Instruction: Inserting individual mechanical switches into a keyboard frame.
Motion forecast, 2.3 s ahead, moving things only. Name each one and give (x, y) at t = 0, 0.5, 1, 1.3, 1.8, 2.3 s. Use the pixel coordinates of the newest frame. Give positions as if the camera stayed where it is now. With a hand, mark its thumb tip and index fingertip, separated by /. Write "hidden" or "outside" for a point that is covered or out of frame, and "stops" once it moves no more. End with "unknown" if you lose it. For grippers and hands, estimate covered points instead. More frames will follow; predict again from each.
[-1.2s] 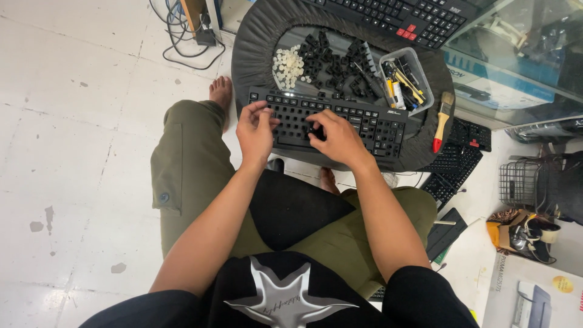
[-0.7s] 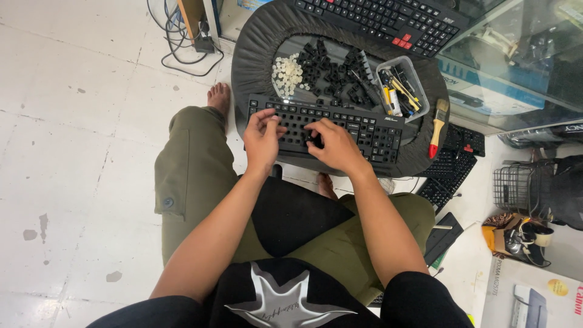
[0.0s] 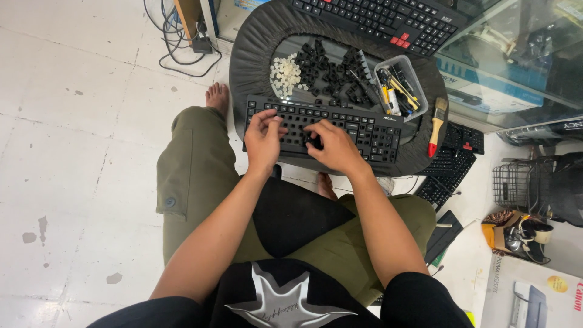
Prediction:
black keycaps: (314, 141) (301, 137) (301, 137) (302, 138) (308, 137) (321, 136)
right hand: (309, 148)/(306, 131) (296, 139)/(294, 130) (296, 138)/(295, 129) (296, 139)/(296, 131) (302, 138)/(302, 129) (314, 138)/(315, 128)

